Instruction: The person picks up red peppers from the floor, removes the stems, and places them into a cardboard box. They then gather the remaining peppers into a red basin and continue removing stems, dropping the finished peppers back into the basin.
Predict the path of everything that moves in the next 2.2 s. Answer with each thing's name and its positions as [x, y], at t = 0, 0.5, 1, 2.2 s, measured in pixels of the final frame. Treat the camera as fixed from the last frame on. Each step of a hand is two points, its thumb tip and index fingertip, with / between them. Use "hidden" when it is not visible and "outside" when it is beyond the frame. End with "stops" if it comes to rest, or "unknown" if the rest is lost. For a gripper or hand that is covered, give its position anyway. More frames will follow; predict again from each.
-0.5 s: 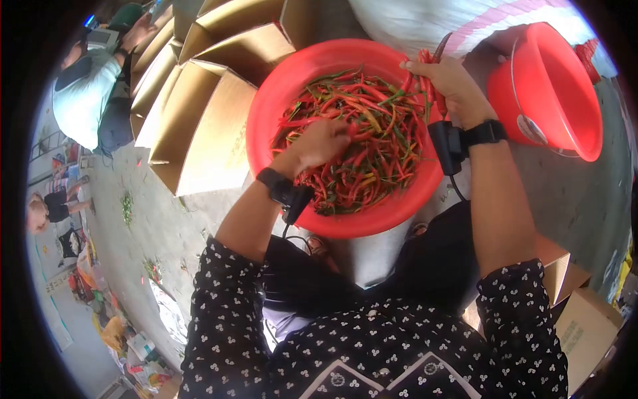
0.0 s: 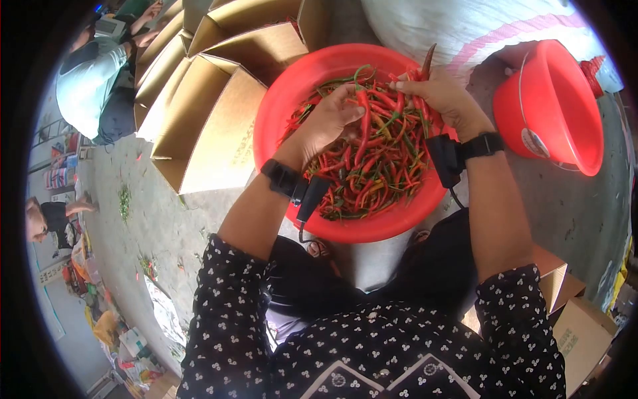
bunch of red chili peppers: [421, 98] [461, 84] [479, 80] [449, 82]
long red chili pepper: [365, 122] [379, 96] hidden hidden
left hand: [364, 108]/[367, 93] [388, 148]/[394, 123] [431, 124]/[430, 122] [400, 112]/[395, 115]
right hand: [397, 86]/[398, 84] [444, 62]/[444, 72] [465, 58]/[463, 67] [427, 71]/[424, 66]

